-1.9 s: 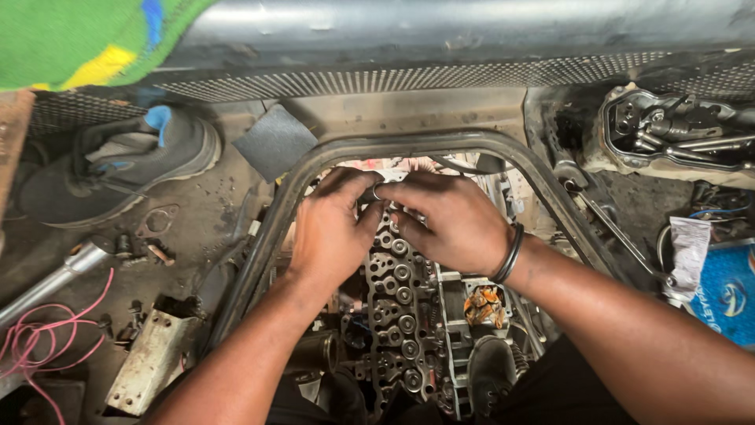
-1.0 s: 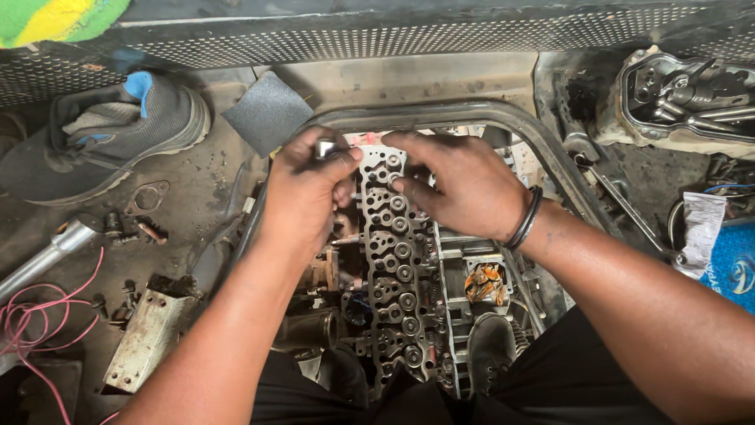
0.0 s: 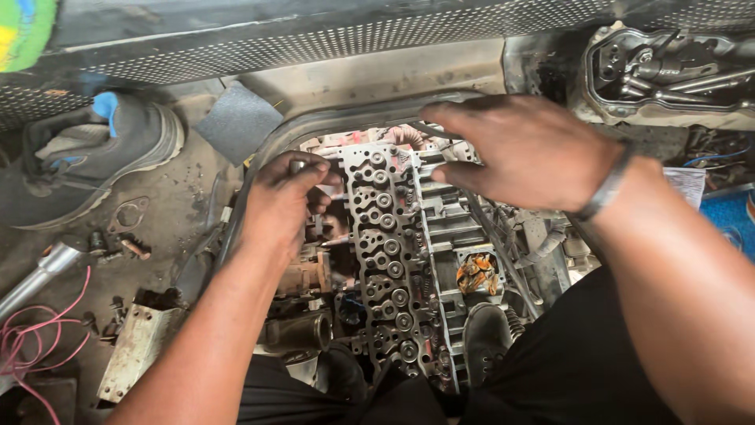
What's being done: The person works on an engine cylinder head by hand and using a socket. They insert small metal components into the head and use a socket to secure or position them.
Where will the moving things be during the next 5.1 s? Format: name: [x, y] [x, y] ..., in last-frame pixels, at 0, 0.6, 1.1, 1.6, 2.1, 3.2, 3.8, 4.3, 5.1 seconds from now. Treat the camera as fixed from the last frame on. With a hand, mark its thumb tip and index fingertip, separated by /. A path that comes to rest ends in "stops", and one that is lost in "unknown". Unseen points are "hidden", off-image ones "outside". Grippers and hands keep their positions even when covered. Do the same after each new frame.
chrome socket with blue band: [298, 168] [339, 168] [352, 174] [376, 187] [383, 186] hidden [339, 157] [321, 140] [365, 163]
left hand: [322, 168]/[325, 167] [359, 172]/[360, 166] [367, 176]/[366, 168] [386, 202]/[395, 187] [382, 199]/[390, 176] [392, 192]/[381, 160] [331, 163]/[337, 139] [334, 149]/[332, 137] [371, 178]/[372, 154]
right hand: [451, 177]/[446, 121] [498, 158]/[495, 125] [461, 150]/[455, 94] [416, 191]/[401, 148] [412, 205]/[394, 159] [410, 184]/[375, 180] [410, 198]/[372, 163] [378, 271]/[372, 250] [392, 183]/[379, 146]

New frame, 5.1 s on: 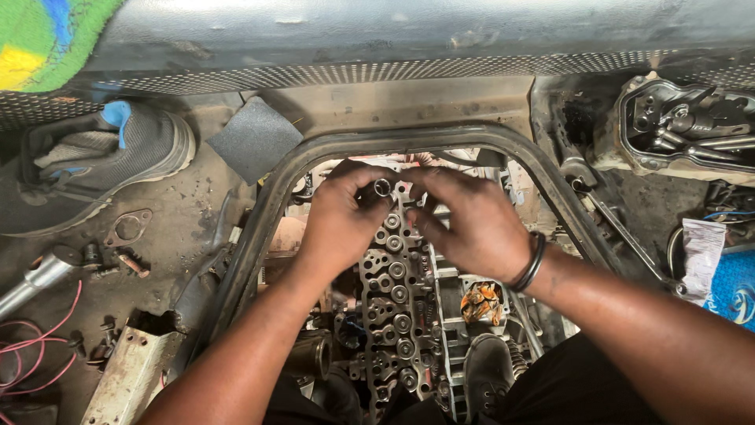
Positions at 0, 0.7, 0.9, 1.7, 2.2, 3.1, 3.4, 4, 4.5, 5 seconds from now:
chrome socket with blue band: [381, 188] [376, 187] [382, 188] [390, 207] [394, 210] [354, 162] [354, 167] [394, 185] hidden hidden
left hand: [386, 203]/[388, 178] [378, 203]/[395, 182] [378, 202]/[398, 176] [384, 221]/[408, 202] [385, 223]/[404, 207] [374, 170]/[376, 165] [374, 167]/[374, 169] [391, 192]/[399, 179] [396, 214]/[408, 187] [385, 200]/[402, 178]
right hand: [413, 214]/[403, 176] [413, 220]/[394, 181] [413, 220]/[394, 184] [404, 296]/[432, 291] [403, 309]/[429, 296] [470, 164]/[452, 199] [432, 210]/[415, 262] [407, 269]/[451, 262] [398, 291]/[419, 268] [462, 156]/[464, 200]

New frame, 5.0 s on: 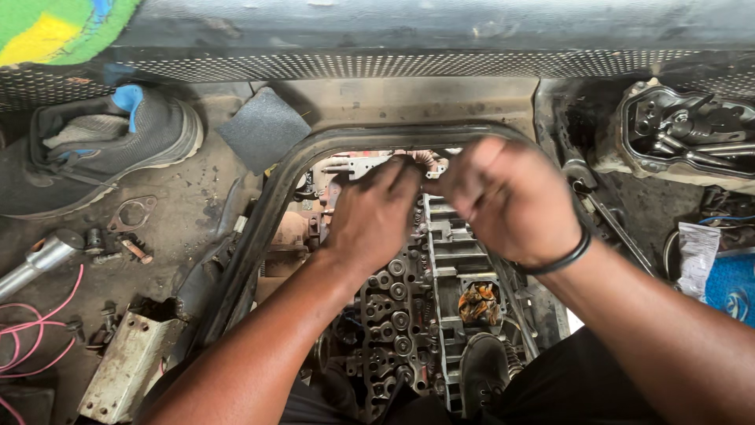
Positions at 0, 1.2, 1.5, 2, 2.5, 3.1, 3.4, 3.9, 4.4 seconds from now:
chrome socket with blue band: hidden [360, 156] [364, 157] [378, 161] [376, 165] [380, 164] [410, 192] [375, 183] [384, 180]
left hand: [393, 197]/[411, 175] [348, 131]/[365, 139] [366, 139]/[381, 140] [400, 176]/[400, 165] [396, 181]/[402, 170] [395, 174]/[403, 162] [424, 188]/[421, 176] [369, 158]/[383, 176] [394, 168]/[397, 163]
right hand: [479, 152]/[477, 196] [475, 196]/[455, 239] [407, 198]/[406, 193] [437, 171]/[439, 161] [436, 167]/[444, 161] [440, 166]/[443, 161] [410, 219]/[398, 211] [410, 185]/[389, 192] [396, 188]/[366, 187]

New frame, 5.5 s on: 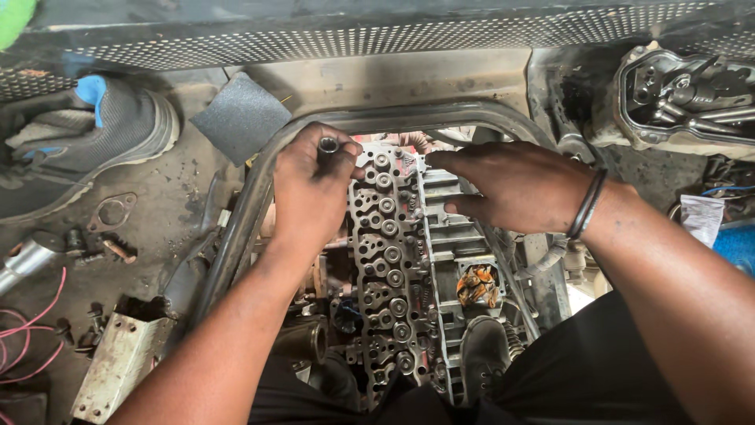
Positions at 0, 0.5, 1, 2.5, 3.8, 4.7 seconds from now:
chrome socket with blue band: [328, 146] [327, 144] [330, 144] [396, 200] hidden hidden
left hand: [350, 151]/[350, 149] [351, 147]/[351, 145] [353, 146]/[353, 146] [392, 191]/[404, 188] [402, 187]/[407, 187] [390, 164]/[384, 171]
right hand: [444, 209]/[427, 152] [451, 199]/[433, 150] [451, 194]/[436, 147] [387, 225]/[394, 189] [393, 208]/[399, 186] [415, 201]/[415, 200]

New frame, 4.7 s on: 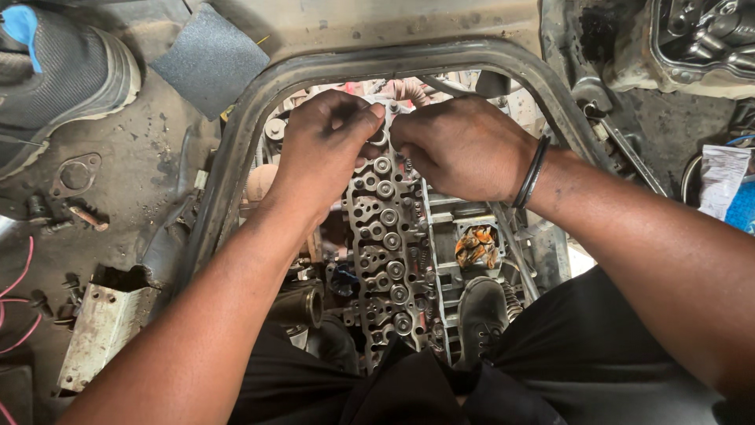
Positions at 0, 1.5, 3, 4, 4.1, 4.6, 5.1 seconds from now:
chrome socket with blue band: hidden hidden hidden [406, 212] [385, 215] [350, 173] [331, 145]
left hand: [379, 111]/[373, 119] [336, 75]/[333, 80] [364, 81]/[369, 73] [373, 180]/[366, 171] [373, 177]/[363, 168] [338, 169]/[318, 163] [354, 141]/[325, 132]
right hand: [408, 153]/[408, 152] [423, 131]/[417, 110] [474, 254]/[439, 228] [550, 336]/[511, 340] [549, 335]/[509, 339] [541, 326]/[505, 327] [520, 310]/[467, 305]

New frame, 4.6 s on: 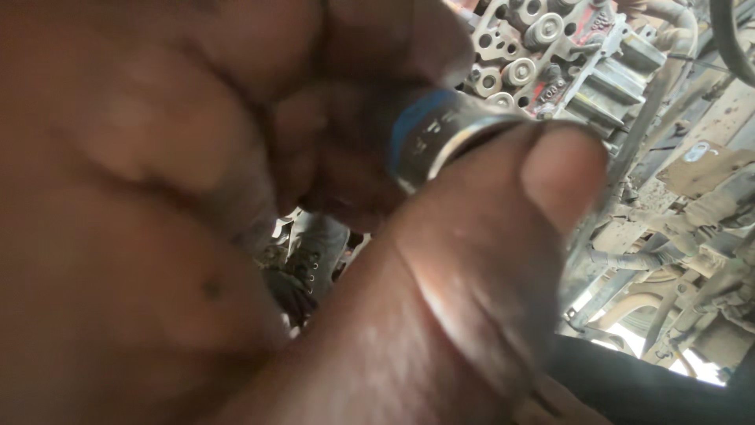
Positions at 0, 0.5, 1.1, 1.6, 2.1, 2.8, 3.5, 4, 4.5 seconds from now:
chrome socket with blue band: [439, 139] [457, 41] [511, 133] [521, 153] hidden hidden hidden hidden hidden
left hand: [424, 112]/[395, 59] [521, 84]/outside [551, 171]/[525, 116] [532, 196]/[519, 144] [533, 213]/[550, 129] [404, 175]/[402, 170] [370, 195]/[371, 199] [369, 200]/[366, 200] [360, 149]/[361, 140]
right hand: outside/[449, 407] outside/[432, 371] [514, 277]/[518, 242] [518, 217]/[534, 213] [510, 279]/[557, 202] [502, 287]/[539, 268] [468, 274]/[493, 243] [462, 279]/[481, 227] [459, 266]/[474, 199]

